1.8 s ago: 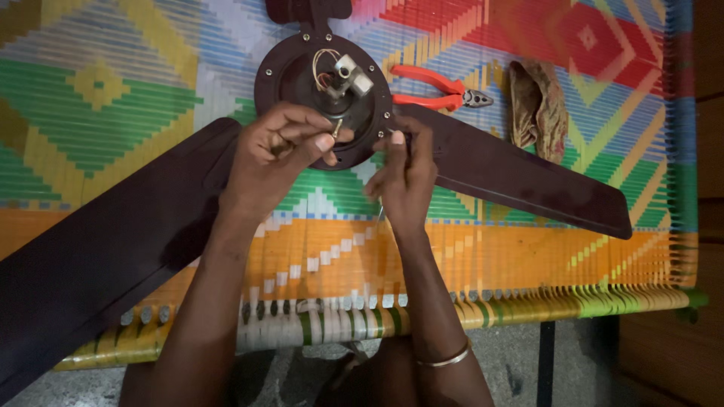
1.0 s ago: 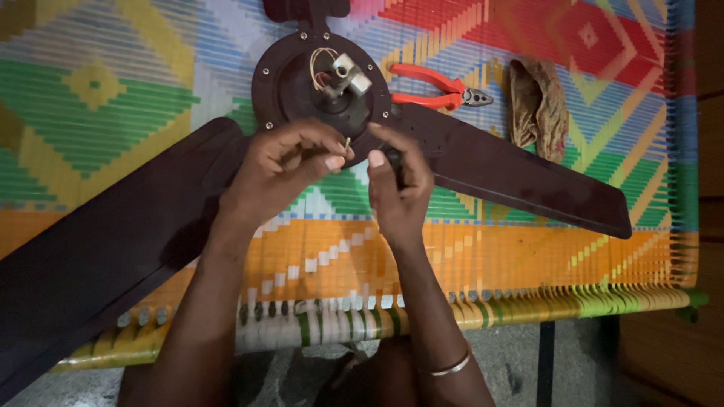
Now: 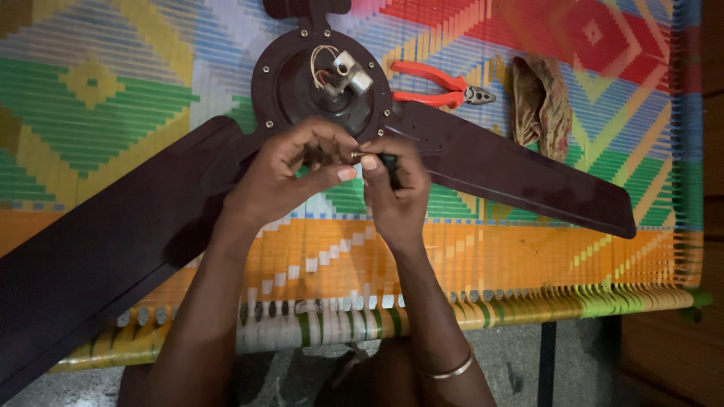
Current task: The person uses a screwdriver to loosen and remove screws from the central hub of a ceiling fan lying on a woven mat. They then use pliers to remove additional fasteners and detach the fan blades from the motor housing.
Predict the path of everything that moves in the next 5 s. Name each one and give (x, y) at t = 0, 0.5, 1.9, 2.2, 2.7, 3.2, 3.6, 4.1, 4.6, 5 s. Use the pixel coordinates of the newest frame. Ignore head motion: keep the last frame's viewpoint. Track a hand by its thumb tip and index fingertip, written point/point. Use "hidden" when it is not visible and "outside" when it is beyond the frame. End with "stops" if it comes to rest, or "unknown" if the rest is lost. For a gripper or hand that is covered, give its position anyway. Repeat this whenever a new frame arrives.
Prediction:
dark brown ceiling fan: (321, 96) (321, 96) (323, 115) (298, 83) (299, 95) (316, 90) (324, 87) stops
black-handled screwdriver: (388, 170) (414, 158) hidden hidden hidden hidden (503, 251) (520, 214) (378, 165) (357, 175)
small metal screw: (356, 155) (318, 115) hidden hidden hidden hidden hidden (335, 193) (338, 171) (338, 171)
left hand: (349, 174)/(350, 150) (312, 120)/(309, 113) (254, 114)/(254, 108) (164, 116)/(162, 118) (68, 230)/(76, 220) (271, 279)/(271, 263) (327, 238)/(328, 222) (339, 208)/(328, 183) (332, 182)/(309, 150) (323, 155)/(304, 128)
right hand: (368, 159)/(370, 151) (395, 146)/(406, 135) (511, 346)/(510, 333) (472, 384)/(467, 386) outside unknown

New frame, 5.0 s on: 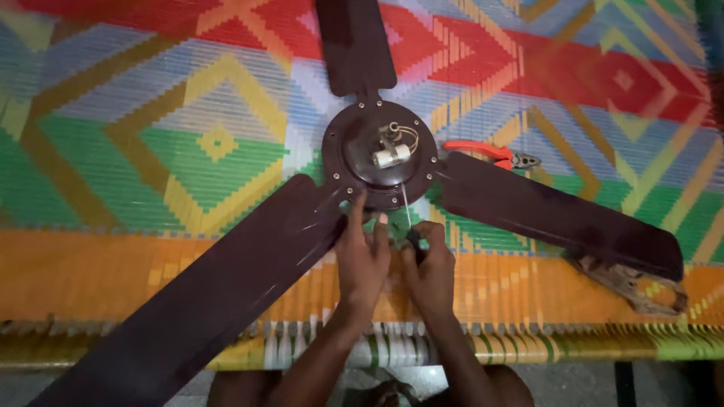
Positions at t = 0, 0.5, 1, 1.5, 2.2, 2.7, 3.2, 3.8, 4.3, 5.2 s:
black-handled screwdriver: (413, 233) (408, 242) (400, 233) (393, 226) (396, 232) (399, 234) (408, 236) (398, 243) (398, 239) (439, 216)
left hand: (384, 217)/(367, 195) (381, 210)/(379, 202) (381, 207)/(379, 199) (393, 211)/(390, 198) (346, 187)/(326, 166) (352, 191)/(321, 168) stops
right hand: (410, 242)/(416, 226) (404, 247)/(408, 225) (397, 250)/(400, 223) (374, 268)/(391, 230) (380, 268)/(401, 223) (382, 265)/(404, 221) (403, 257)/(410, 215) (390, 259)/(404, 223) (388, 265)/(401, 223) (454, 230)/(444, 205)

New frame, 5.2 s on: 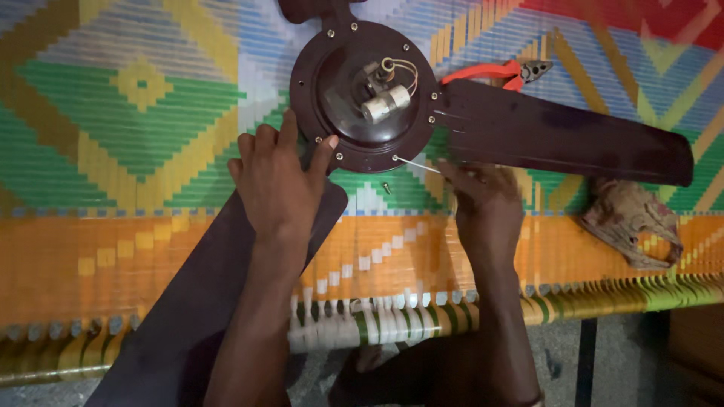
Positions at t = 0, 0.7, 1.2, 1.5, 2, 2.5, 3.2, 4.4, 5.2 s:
black-handled screwdriver: (439, 172) (445, 124) (497, 67) (405, 214) (363, 201) (360, 202) (373, 213) (348, 202) (353, 203)
right hand: (455, 189)/(446, 160) (453, 134)/(465, 108) (498, 87)/(516, 62) (406, 211)/(405, 207) (353, 207)/(360, 208) (351, 206)/(358, 207) (362, 214)/(359, 218) (342, 200)/(338, 212) (346, 201)/(339, 217)

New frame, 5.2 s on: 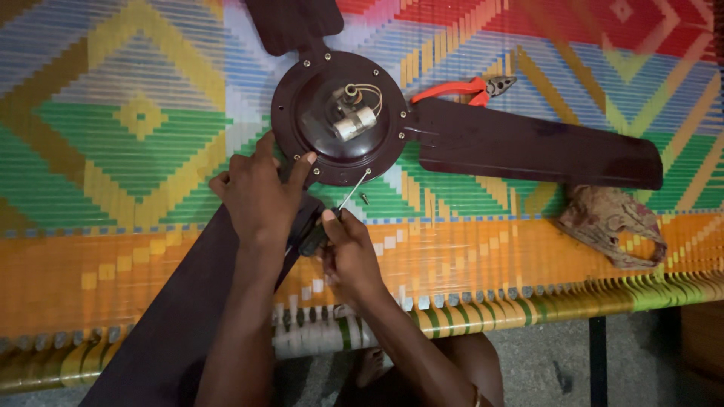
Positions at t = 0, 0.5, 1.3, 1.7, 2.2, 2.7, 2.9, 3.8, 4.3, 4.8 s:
black-handled screwdriver: (334, 215) (356, 225) (378, 219) (376, 206) (408, 204) (407, 203) (407, 198) (343, 215) (406, 186) (401, 189)
right hand: (326, 213)/(322, 228) (351, 224)/(346, 241) (374, 218)/(373, 220) (379, 218)/(373, 199) (414, 211)/(402, 198) (413, 210)/(404, 196) (405, 209)/(405, 196) (340, 209)/(340, 221) (410, 193)/(402, 176) (410, 196)/(391, 174)

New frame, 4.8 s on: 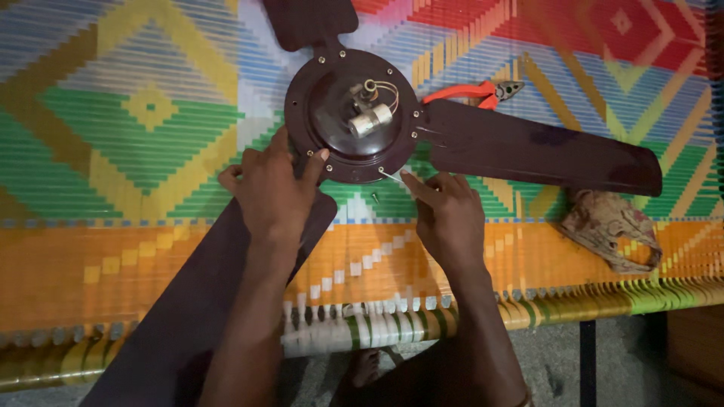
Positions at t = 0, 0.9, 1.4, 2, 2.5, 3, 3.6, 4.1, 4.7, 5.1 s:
black-handled screwdriver: (414, 190) (424, 168) (425, 142) (338, 190) (337, 186) (334, 182) (332, 184) (333, 191) (361, 213) (398, 205)
left hand: (327, 159)/(288, 136) (325, 156)/(285, 134) (325, 157)/(288, 134) (303, 145)/(293, 139) (325, 204)/(316, 186) (320, 192)/(313, 175) (317, 193)/(314, 176) (318, 210)/(336, 187) (364, 242)/(356, 223) (376, 215)/(375, 203)
right hand: (422, 198)/(405, 174) (431, 182)/(405, 163) (424, 156)/(416, 143) (352, 181)/(353, 191) (350, 178)/(348, 192) (347, 173)/(338, 186) (353, 170)/(337, 187) (356, 171)/(341, 193) (364, 182)/(361, 208) (389, 176)/(400, 195)

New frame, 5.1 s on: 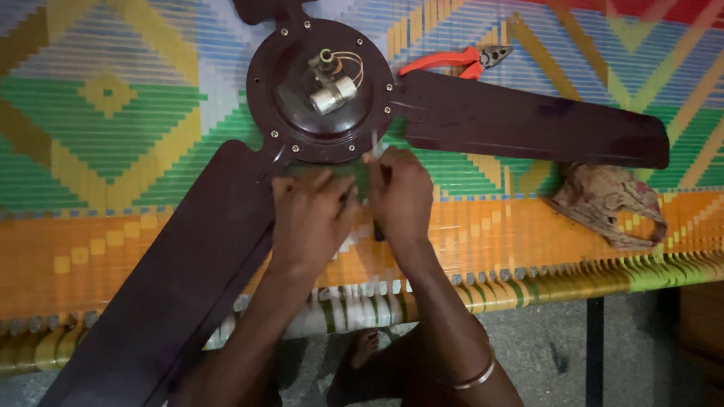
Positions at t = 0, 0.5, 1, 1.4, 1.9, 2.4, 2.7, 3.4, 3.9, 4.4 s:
black-handled screwdriver: (377, 187) (352, 206) (348, 207) (356, 204) (347, 206) (339, 206) (335, 205) (396, 175) (394, 171) (404, 166)
left hand: (353, 198)/(351, 185) (339, 174)/(346, 144) (335, 182)/(349, 147) (337, 177)/(348, 148) (335, 177)/(351, 148) (334, 182)/(351, 150) (331, 177)/(345, 151) (337, 175)/(347, 147) (343, 176)/(343, 145) (343, 173)/(341, 143)
right hand: (364, 155)/(379, 175) (349, 167)/(354, 187) (350, 172)/(352, 190) (351, 169)/(352, 184) (347, 170)/(345, 186) (346, 178)/(338, 193) (340, 172)/(326, 190) (375, 167)/(393, 182) (389, 171)/(388, 159) (403, 175)/(392, 159)

